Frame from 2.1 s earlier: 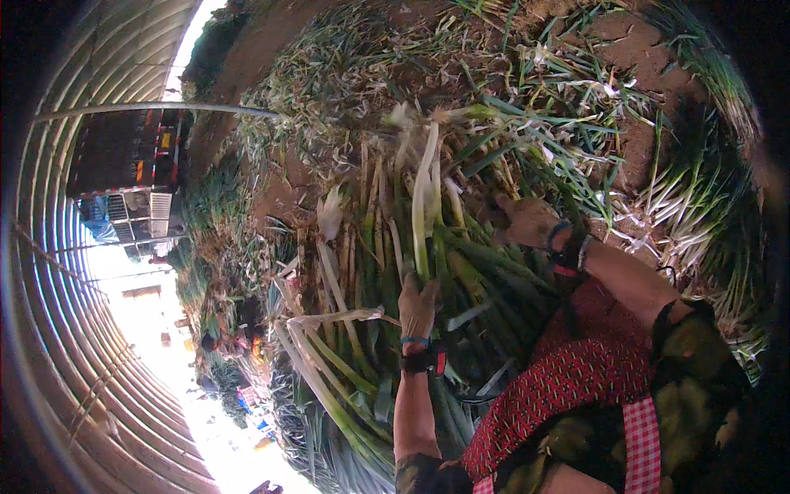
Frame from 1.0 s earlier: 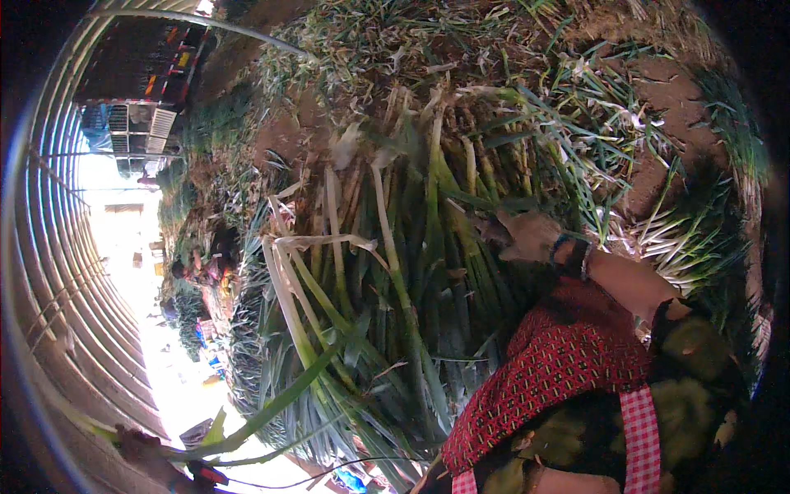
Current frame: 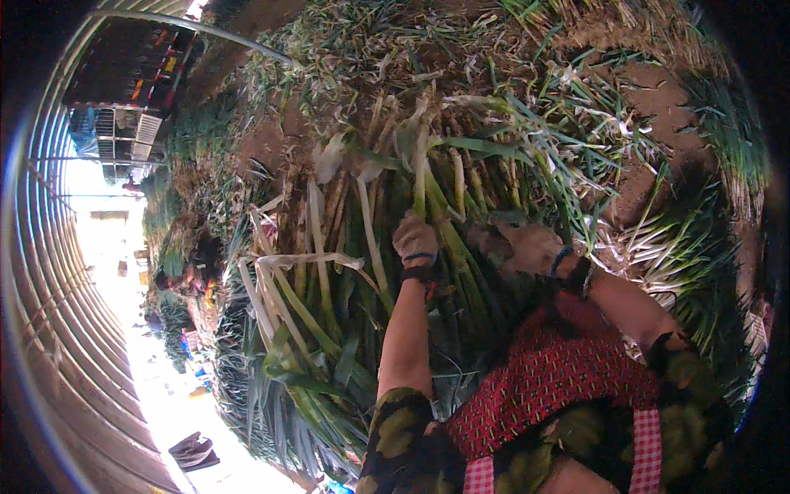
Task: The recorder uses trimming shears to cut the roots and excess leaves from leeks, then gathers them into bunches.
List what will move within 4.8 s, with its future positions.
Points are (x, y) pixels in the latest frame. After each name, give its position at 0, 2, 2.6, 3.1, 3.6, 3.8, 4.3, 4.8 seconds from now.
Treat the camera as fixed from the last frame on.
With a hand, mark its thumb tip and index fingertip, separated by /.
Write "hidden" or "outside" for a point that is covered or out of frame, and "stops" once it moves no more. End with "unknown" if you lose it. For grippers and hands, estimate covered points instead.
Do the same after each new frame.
metal trimming shears: (489, 242) (457, 192) (478, 200) (487, 239) (492, 252) (477, 229) (491, 221) (514, 218)
slender leek with green leaves: (417, 228) (438, 294) (444, 291) (345, 291) (223, 392) (244, 385) (296, 364) (296, 364)
left hand: (425, 232)/(414, 219) (452, 292)/(430, 283) (454, 296)/(433, 289) (359, 307)/(354, 295) (230, 391)/(227, 382) (281, 352)/(267, 335) (464, 256)/(444, 245) (474, 251)/(457, 249)
right hand: (504, 263)/(500, 217) (474, 219)/(477, 182) (486, 229)/(490, 197) (506, 265)/(501, 220) (510, 273)/(510, 231) (496, 251)/(493, 215) (511, 250)/(506, 204) (538, 254)/(530, 205)

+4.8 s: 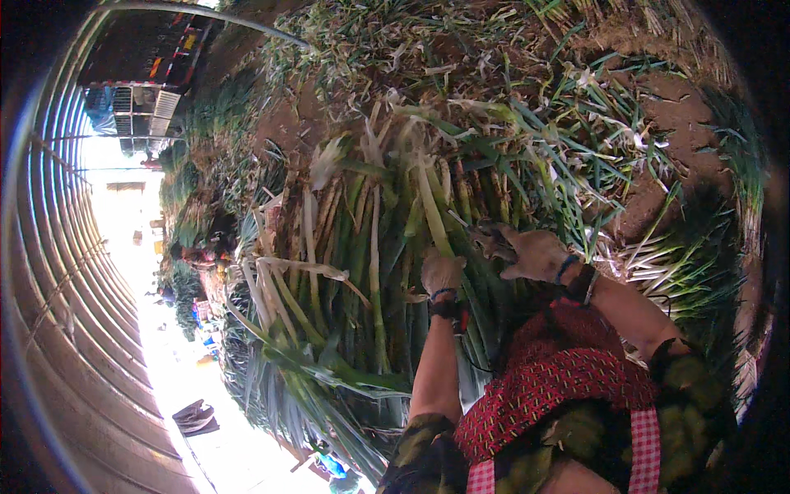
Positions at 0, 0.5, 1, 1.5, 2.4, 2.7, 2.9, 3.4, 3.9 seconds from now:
metal trimming shears: (486, 242) (465, 242) (443, 226) (442, 227) (503, 288) (487, 281) (499, 274) (493, 288) (490, 258)
thick leek with green leaves: (442, 251) (427, 304) (423, 321) (400, 338) (281, 367) stops
leek with a curved white stalk: hidden hidden hidden hidden (448, 251) (446, 259) (458, 260) (451, 267) (447, 272)
left hand: (453, 264)/(437, 260) (446, 315)/(425, 308) (442, 327)/(428, 321) (415, 356)/(400, 338) (350, 324)/(344, 307) (449, 270)/(437, 259) (459, 268)/(446, 262) (457, 276)/(444, 270) (457, 282)/(441, 275)
right hand: (504, 280)/(506, 230) (487, 271)/(478, 219) (462, 250)/(468, 215) (456, 249)/(449, 201) (519, 308)/(511, 276) (509, 311)/(505, 264) (515, 307)/(515, 256) (514, 314)/(510, 266) (511, 294)/(510, 241)

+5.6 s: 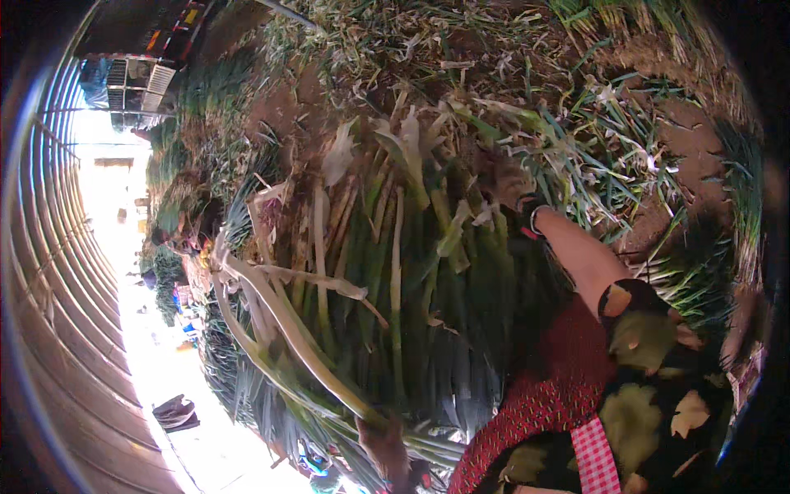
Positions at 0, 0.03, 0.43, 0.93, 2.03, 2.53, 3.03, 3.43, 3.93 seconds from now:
leek with a curved white stalk: (360, 409) (363, 407) (409, 382) (411, 334) hidden hidden hidden hidden hidden
bunch of peeled leeks: hidden hidden hidden hidden (330, 341) (348, 342) (366, 339) (376, 349) (389, 326)
left hand: (394, 414)/(378, 407) (399, 413)/(382, 407) (435, 392)/(418, 392) (435, 376)/(417, 366) (344, 349)/(324, 346) (332, 363)/(323, 364) (351, 345)/(347, 333) (370, 352)/(365, 321) (399, 339)/(375, 319)
right hand: (490, 186)/(494, 162) (487, 183)/(491, 160) (501, 187)/(501, 161) (393, 355)/(388, 345) (334, 326)/(335, 328) (348, 331)/(350, 329) (367, 348)/(365, 339) (375, 361)/(367, 345) (436, 321)/(408, 324)

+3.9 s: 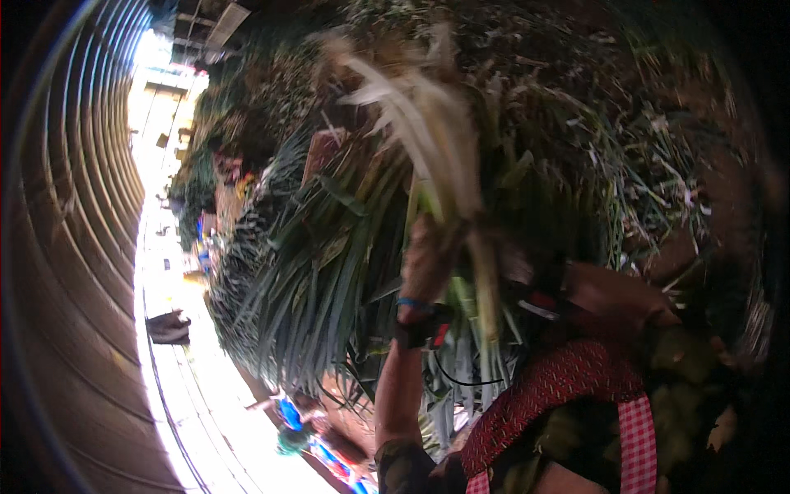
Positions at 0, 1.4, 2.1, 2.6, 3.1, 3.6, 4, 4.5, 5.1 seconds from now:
bunch of peeled leeks: (454, 228) (513, 247) (490, 237) (454, 349) (471, 380) (483, 374) (469, 364) (471, 363) (507, 376)
left hand: (466, 236)/(442, 220) (474, 234)/(464, 231) (492, 232)/(484, 217) (427, 365)/(429, 344) (486, 384)/(485, 370) (488, 380)/(487, 368) (477, 383)/(476, 373) (478, 384)/(477, 375) (497, 385)/(498, 377)
right hand: (499, 234)/(469, 236) (533, 237)/(516, 242) (497, 229)/(484, 232) (464, 367)/(445, 359) (532, 319)/(510, 303) (512, 284)/(498, 260) (566, 202)/(563, 184) (548, 195)/(544, 171) (605, 89)/(597, 68)

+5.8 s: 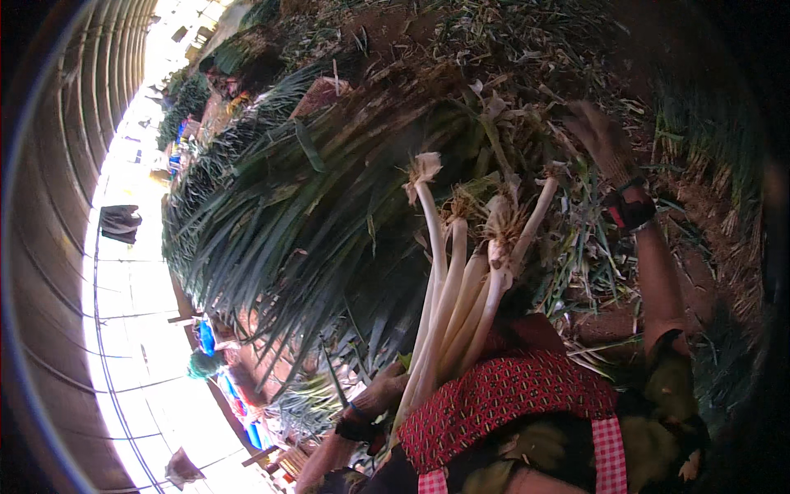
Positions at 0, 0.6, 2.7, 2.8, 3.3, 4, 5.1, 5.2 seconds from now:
bunch of peeled leeks: (434, 361) (469, 358) (438, 374) (437, 371) (455, 349) (502, 377) stops
left hand: (420, 375)/(426, 368) (420, 366)/(428, 349) (486, 416)/(476, 393) (490, 418)/(481, 395) (530, 428)/(521, 401) (627, 402)/(638, 388) (517, 426)/(516, 420) (508, 425)/(509, 419)
right hand: (570, 125)/(570, 105) (536, 143)/(534, 106) (512, 420)/(514, 408) (515, 423)/(518, 409) (549, 464)/(551, 430) (513, 442)/(529, 424) (514, 439)/(511, 428) (504, 438)/(502, 428)

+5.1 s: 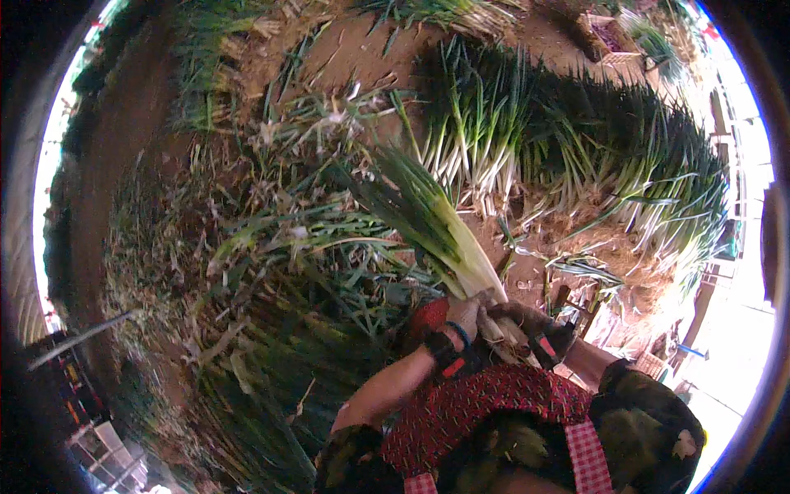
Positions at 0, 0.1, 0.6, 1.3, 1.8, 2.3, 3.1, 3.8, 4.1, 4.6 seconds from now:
metal trimming shears: hidden hidden hidden hidden hidden hidden (254, 296) (287, 346) (286, 398) (290, 431)
bunch of peeled leeks: (469, 269) (470, 270) (511, 218) (486, 140) (486, 140) (486, 140) (486, 140) hidden hidden hidden
left hand: (488, 290)/(485, 286) (492, 295)/(488, 292) (551, 251)/(540, 248) (410, 279)/(397, 275) (355, 411)/(351, 402) (372, 415)/(365, 408) (355, 374)/(348, 365) (299, 371)/(292, 372) (267, 394)/(269, 385) (269, 437)/(276, 424)
right hand: (494, 310)/(482, 312) (498, 314)/(487, 317) (551, 275)/(537, 264) (572, 258)/(570, 260) (510, 256)/(510, 254) (420, 261)/(412, 253) (267, 302)/(250, 287) (299, 332)/(285, 335) (313, 389)/(278, 387) (325, 429)/(278, 424)

